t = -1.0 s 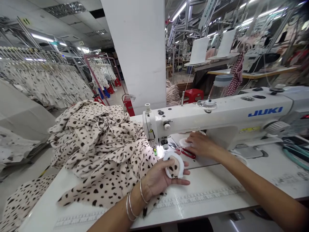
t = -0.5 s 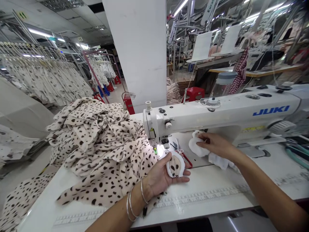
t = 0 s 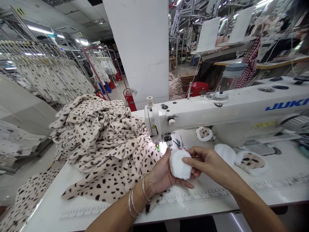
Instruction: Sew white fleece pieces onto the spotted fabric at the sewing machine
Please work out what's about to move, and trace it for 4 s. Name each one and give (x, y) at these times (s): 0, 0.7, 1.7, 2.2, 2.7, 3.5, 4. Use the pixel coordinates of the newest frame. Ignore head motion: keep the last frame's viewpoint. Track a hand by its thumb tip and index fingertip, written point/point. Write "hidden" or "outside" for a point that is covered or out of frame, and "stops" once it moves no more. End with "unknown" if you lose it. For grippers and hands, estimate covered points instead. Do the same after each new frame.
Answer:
white-backed fleece ear piece: (180, 164) (181, 166) (182, 171) (184, 172) (180, 166) (149, 175) (148, 188)
left hand: (168, 146)/(193, 158) (195, 178)/(195, 168) (191, 169)/(199, 172) (197, 177)/(199, 173) (183, 161)/(182, 158) (146, 167)/(146, 166) (150, 185)/(148, 165)
right hand: (182, 158)/(186, 162) (181, 161)/(182, 154) (176, 158)/(182, 163) (181, 165)/(183, 166) (181, 173)/(177, 156) (149, 188)/(152, 172) (152, 186)/(151, 185)

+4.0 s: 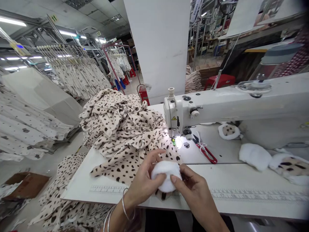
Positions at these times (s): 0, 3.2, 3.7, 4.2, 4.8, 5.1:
white-edged spotted fleece ear piece: hidden hidden hidden (206, 160) (196, 140) (208, 135)
white-backed fleece ear piece: (166, 176) (219, 213) (206, 186) (193, 165) (167, 146) (158, 138)
beige spotted fleece garment: (131, 148) (131, 148) (131, 148) (131, 148) (139, 155) (141, 158)
left hand: (168, 172)/(165, 154) (225, 209)/(223, 205) (210, 177)/(203, 170) (195, 160)/(192, 160) (167, 146)/(169, 145) (159, 140)/(160, 140)

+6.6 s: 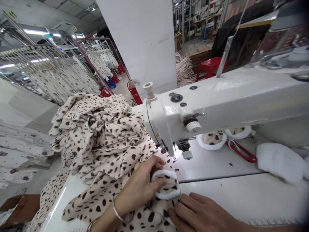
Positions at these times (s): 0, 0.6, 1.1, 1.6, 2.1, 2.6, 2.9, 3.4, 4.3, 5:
white-backed fleece ear piece: (166, 184) (165, 178) (165, 178) (167, 176) (170, 179) (169, 179) (170, 178) (169, 166) (167, 162) (165, 159)
beige spotted fleece garment: (123, 177) (126, 172) (124, 172) (123, 176) (115, 182) (115, 181) (120, 176) (123, 169) (122, 171) (121, 171)
red-handled thread snips: (241, 151) (241, 151) (241, 151) (241, 151) (237, 147) (211, 169) (190, 170) (188, 162) (187, 160) (212, 142)
left hand: (163, 179)/(164, 168) (165, 176)/(166, 164) (163, 174)/(165, 167) (161, 173)/(170, 175) (159, 181)/(173, 175) (162, 181)/(172, 175) (167, 181)/(172, 171) (165, 168)/(172, 162) (165, 162)/(170, 161) (168, 169)/(172, 166)
right hand: (178, 213)/(169, 214) (178, 208)/(170, 213) (177, 208)/(170, 211) (175, 214)/(172, 217) (235, 143)/(232, 142) (211, 176)/(197, 163) (186, 170)/(183, 168) (185, 163)/(198, 171) (183, 159)/(200, 167) (210, 143)/(209, 138)

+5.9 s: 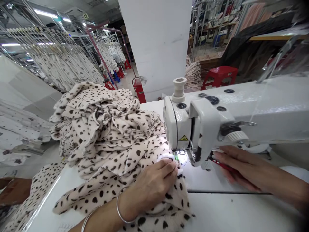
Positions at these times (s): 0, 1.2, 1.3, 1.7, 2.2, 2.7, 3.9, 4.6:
white-backed fleece ear piece: (172, 164) (172, 161) (171, 160) (171, 160) (170, 159) (169, 158) hidden hidden
beige spotted fleece garment: (130, 169) (128, 168) (128, 168) (129, 168) (128, 168) (128, 168) (125, 165) (120, 164)
red-handled thread snips: hidden (197, 169) (196, 166) (197, 167) (196, 167) (195, 170) (194, 173) (217, 150)
left hand: (174, 174)/(181, 169) (175, 171)/(181, 169) (173, 168)/(180, 167) (173, 167)/(178, 167) (174, 165)/(176, 167) (175, 166)/(177, 168) (172, 157)/(167, 164) (165, 158)/(171, 161)

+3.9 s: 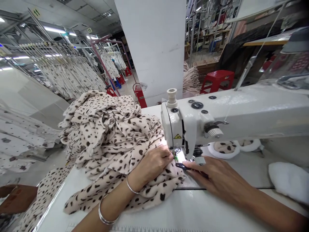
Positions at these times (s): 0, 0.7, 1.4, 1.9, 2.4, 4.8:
white-edged spotted fleece ear piece: (224, 149) (224, 149) (224, 149) (224, 149) (224, 149) (247, 150)
beige spotted fleece garment: (129, 164) (125, 164) (121, 179) (111, 199) (120, 225) (148, 198)
red-handled thread snips: (191, 169) (210, 147) (217, 155) stops
left hand: (172, 156)/(168, 164) (166, 157)/(172, 161) (157, 172)/(162, 168) (130, 203)/(132, 218) (114, 200)/(125, 204) (171, 188)/(180, 186)
right hand: (191, 169)/(189, 169) (211, 148)/(205, 141) (194, 183)/(193, 179) (181, 224)/(161, 212) (180, 221)/(167, 214) (243, 144)/(250, 145)

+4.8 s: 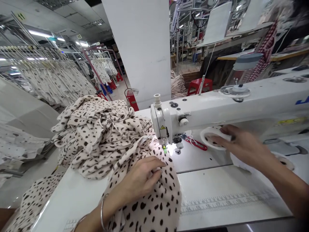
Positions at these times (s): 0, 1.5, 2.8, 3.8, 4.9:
white-edged spotted fleece ear piece: (214, 138) (203, 134) (203, 134) (203, 134) hidden
white-backed fleece ear piece: hidden (143, 142) (145, 152) stops
rounded white fleece ear piece: hidden (218, 164) (153, 167) (155, 163) hidden
beige spotted fleece garment: (142, 180) (137, 178) (136, 195) (137, 194) (136, 184)
left hand: (160, 170)/(167, 168) (143, 145)/(140, 142) (146, 153)/(149, 145) (144, 149)/(147, 148) (140, 143)/(145, 143)
right hand: (210, 134)/(216, 135) (210, 168)/(205, 155) (157, 163)/(161, 155) (160, 160)/(170, 162) unknown

